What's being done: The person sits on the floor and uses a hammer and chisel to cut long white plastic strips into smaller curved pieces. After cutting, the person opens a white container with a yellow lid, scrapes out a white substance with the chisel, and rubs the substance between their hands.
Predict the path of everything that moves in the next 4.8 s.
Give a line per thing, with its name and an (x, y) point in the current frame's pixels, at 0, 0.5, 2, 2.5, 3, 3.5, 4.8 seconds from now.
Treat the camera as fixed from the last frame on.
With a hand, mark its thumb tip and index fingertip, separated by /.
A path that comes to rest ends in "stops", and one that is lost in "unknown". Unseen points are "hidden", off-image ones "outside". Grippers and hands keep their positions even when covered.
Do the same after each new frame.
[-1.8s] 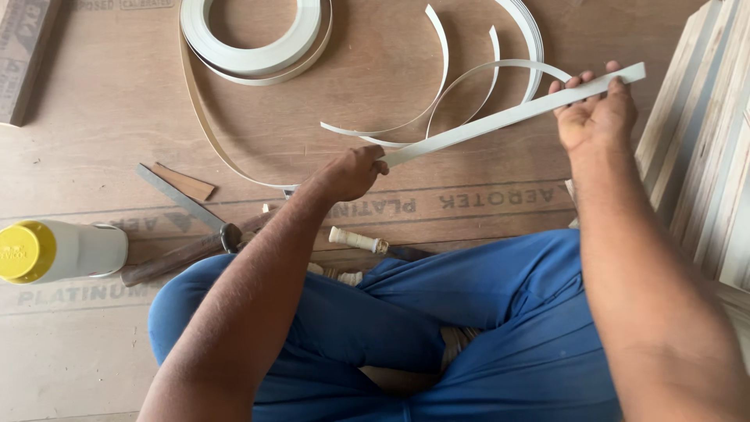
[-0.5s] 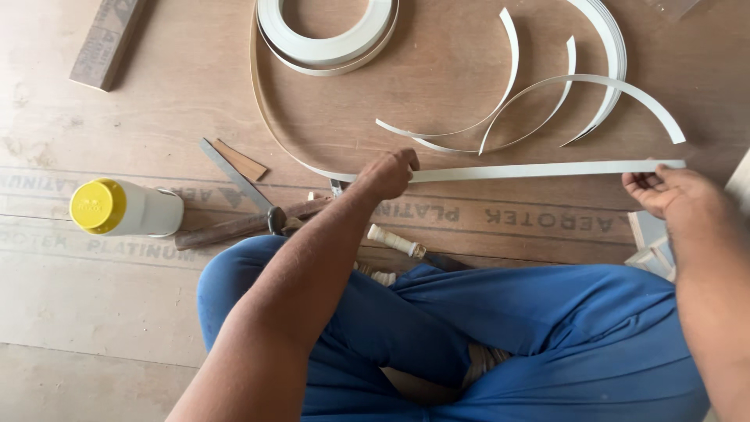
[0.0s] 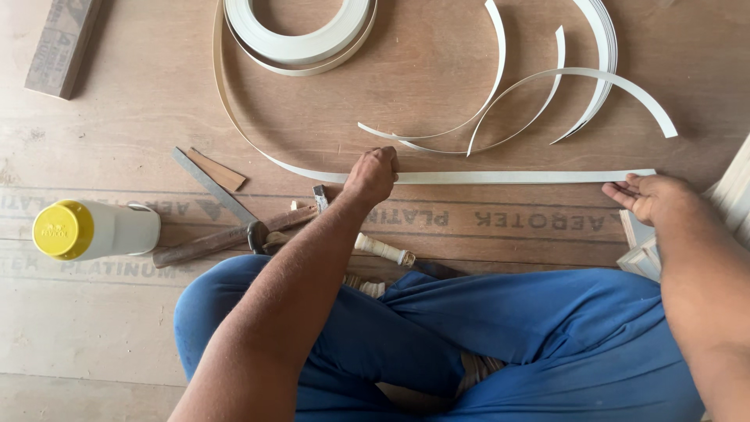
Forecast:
chisel with white handle: (409, 259) (409, 259) (409, 259) (409, 259) (412, 246) (433, 121) (371, 152)
long white strip: (521, 177) (507, 176) (507, 168) (511, 175) (513, 178) (490, 180) (530, 177)
left hand: (391, 171)/(391, 172) (388, 173)/(391, 165) (368, 170)/(372, 156) (395, 215)/(398, 170) (394, 215)/(403, 168) (398, 214)/(400, 167) (400, 215)/(395, 169)
right hand: (633, 178)/(626, 178) (602, 175)/(611, 186) (410, 193)/(404, 175) (416, 185)/(405, 182) (417, 260)/(418, 239) (416, 138)/(424, 117) (366, 164)/(362, 142)

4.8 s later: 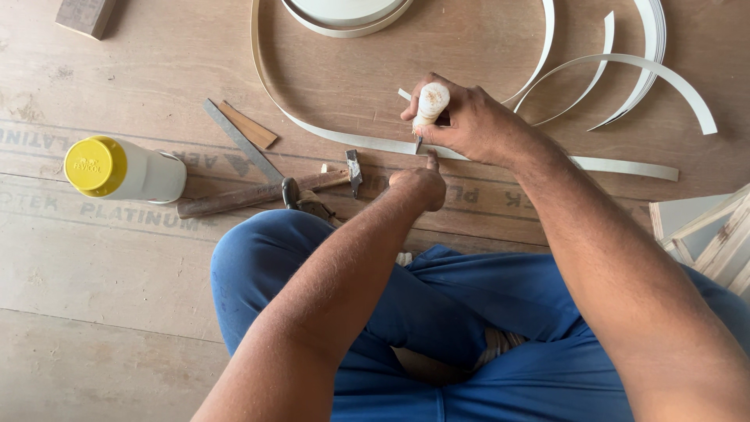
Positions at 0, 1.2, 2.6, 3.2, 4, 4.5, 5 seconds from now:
roll of white edge banding: (346, 4) (346, 4) (346, 4) (346, 4) (346, 4) (346, 4) outside
chisel with white handle: (425, 120) (437, 123) (439, 123) (438, 122) (374, 125) (235, 61) (257, 68)
hammer with wooden handle: (270, 193) (279, 190) (373, 72) (326, 70) (255, 150) (261, 145) (253, 141)
left hand: (430, 194)/(428, 149) (278, 205)/(278, 176) (316, 155)/(298, 139) (292, 134)/(272, 128) (313, 163)/(304, 140) (240, 104)/(238, 105) (311, 116)/(295, 93)
right hand: (416, 132)/(415, 110) (427, 136)/(424, 120) (429, 138)/(425, 122) (428, 136)/(424, 123) (391, 92)/(381, 110) (362, 91)/(359, 71) (466, 5)/outside

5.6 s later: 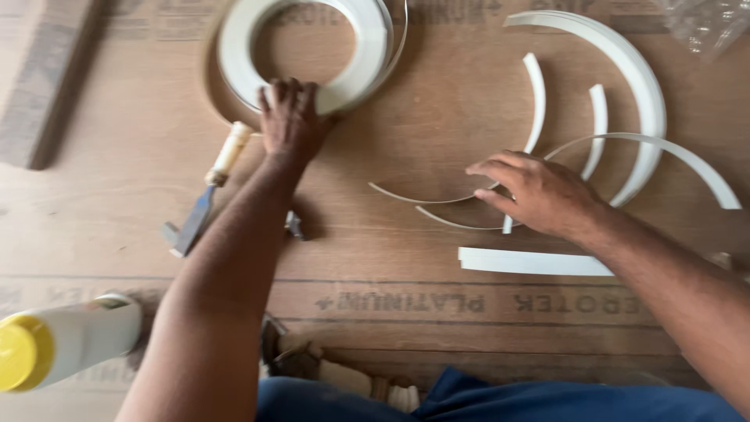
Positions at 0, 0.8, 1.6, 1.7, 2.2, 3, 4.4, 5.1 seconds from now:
roll of white edge banding: (305, 45) (288, 51) stops
bundle of curved white strips: (636, 73) (636, 73) (636, 73) (636, 73) (636, 73) (602, 97) (530, 220) (567, 324)
curved white strip: (521, 158) (521, 158) (521, 158) (521, 158) (495, 178) (510, 214) hidden hidden
curved white strip: (586, 173) (586, 173) (586, 173) (586, 173) (586, 173) (513, 208) hidden hidden
curved white strip: (633, 137) (611, 138) (592, 137) (578, 137) (508, 175) (505, 209) hidden hidden
long white strip: (574, 264) (574, 264) (574, 264) (574, 264) (574, 264) (574, 264) (577, 346) hidden
long white strip: (574, 271) (574, 271) (574, 271) (574, 271) (574, 271) (574, 271) (591, 349) hidden
left hand: (340, 116)/(308, 81) (497, 197)/(483, 174) (493, 208)/(490, 186) (478, 211)/(478, 193) (451, 221)/(452, 211) (484, 228)/(484, 219) (508, 238)/(509, 222) (517, 339)/(538, 310)
right hand: (480, 197)/(473, 170) (534, 334)/(536, 312) (595, 210)/(599, 203) (585, 208)/(588, 202) (550, 209)/(557, 168) (594, 177)/(618, 168) (626, 245)/(624, 245) (608, 275)/(611, 277)

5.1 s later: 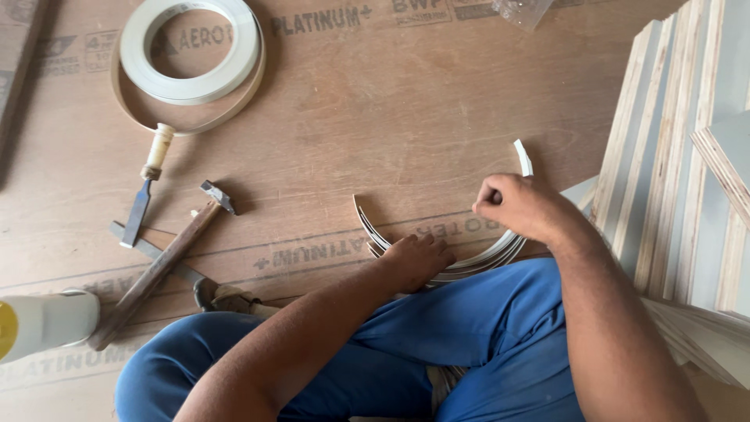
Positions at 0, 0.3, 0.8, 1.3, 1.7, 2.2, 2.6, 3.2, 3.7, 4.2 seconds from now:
flat metal blade: (166, 258) (166, 258) (166, 258) (166, 258) (166, 258) (166, 258) (166, 258) (184, 257) (203, 250) (304, 159)
bundle of curved white strips: (469, 265) (463, 248) (342, 146) (318, 117) (333, 127) (281, 121) (170, 223) (128, 362) (86, 396) (86, 396)
left hand: (432, 287)/(450, 259) (432, 259)/(438, 232) (300, 189)/(287, 187) (276, 143)/(265, 146) (296, 159)/(282, 167) (217, 152)/(203, 127) (141, 294)/(120, 282) outside (102, 299)/(79, 287) (157, 271)/(148, 256)
right hand: (473, 208)/(481, 210) (453, 218)/(464, 202) (399, 170)/(418, 172) (366, 126)/(373, 123) (374, 146)/(389, 153) (320, 160)/(326, 142) (242, 196)/(239, 187) (234, 277)/(233, 245) (261, 226)/(259, 218) (369, 158)/(365, 155)

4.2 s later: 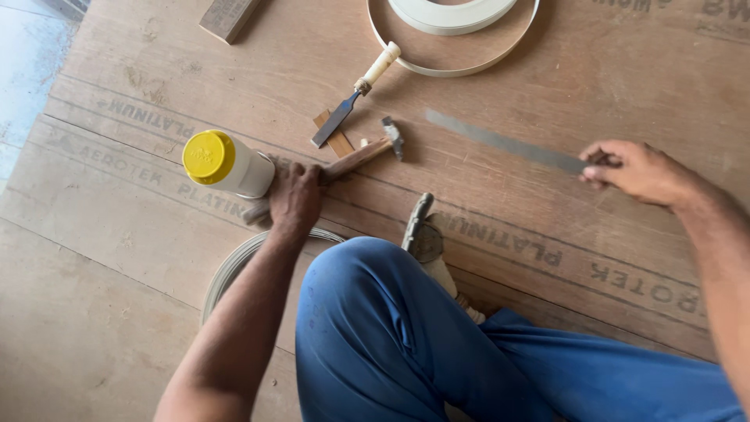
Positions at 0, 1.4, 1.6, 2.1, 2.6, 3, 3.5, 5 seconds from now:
hammer with wooden handle: (327, 175) (308, 191) stops
flat metal blade: (512, 144) (382, 236) stops
white plastic container: (240, 170) (291, 125) (487, 156) (572, 207) (565, 209) (575, 208) (562, 201) (549, 215)
yellow lid: (207, 156) (276, 97) (509, 125) (614, 204) (623, 199) (623, 204) (635, 207) (610, 216)
left hand: (320, 187)/(318, 169) (314, 134)/(278, 63) (507, 168)/(502, 84) (579, 228)/(606, 172) (603, 214)/(607, 182) (597, 227)/(624, 183) (626, 205)/(602, 154) (580, 230)/(567, 160)
right hand: (585, 174)/(575, 167) (547, 226)/(560, 174) (548, 232)/(612, 156) (535, 225)/(598, 173) (541, 207)/(585, 193) (546, 209)/(591, 187) (544, 209)/(592, 190) (526, 234)/(573, 192)

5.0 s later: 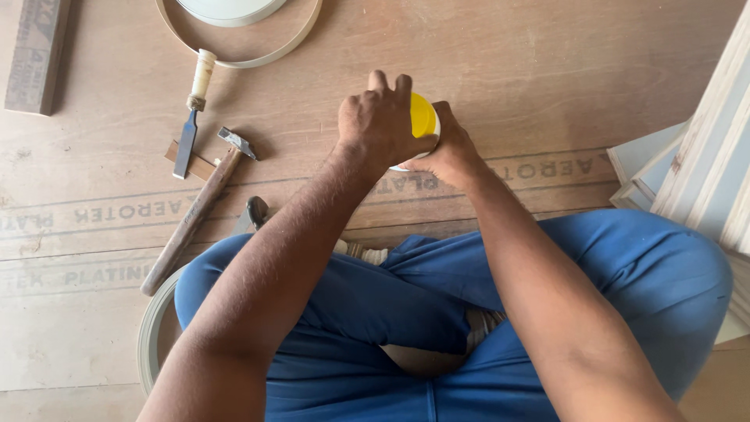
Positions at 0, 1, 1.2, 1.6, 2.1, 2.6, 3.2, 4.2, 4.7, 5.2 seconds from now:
chisel with white handle: (195, 110) (195, 110) (195, 110) (195, 110) (209, 96) (205, 76) (330, 51) (346, 84) (370, 124) (367, 136)
white plastic container: (412, 141) (404, 154) (399, 149) (403, 145) (404, 147) (409, 139) (411, 128) (411, 128) (420, 129) (418, 130)
yellow lid: (410, 118) (402, 138) (388, 92) (338, 141) (336, 149) stops
left hand: (432, 142)/(397, 85) (415, 158)/(424, 116) (382, 91)/(388, 68) (332, 139)/(325, 140) (230, 108)/(197, 81) (210, 79)/(201, 76) (366, 72)/(358, 60) (413, 101)/(408, 79) (429, 128)/(421, 119) (425, 134)/(429, 122)
right hand: (399, 167)/(422, 112) (401, 183)/(414, 109) (402, 183)/(415, 111) (395, 173)/(408, 104) (393, 172)/(407, 113) (397, 162)/(415, 103) (458, 108)/(419, 129) (448, 126)/(452, 113) (407, 171)/(433, 87) (407, 172)/(433, 89)

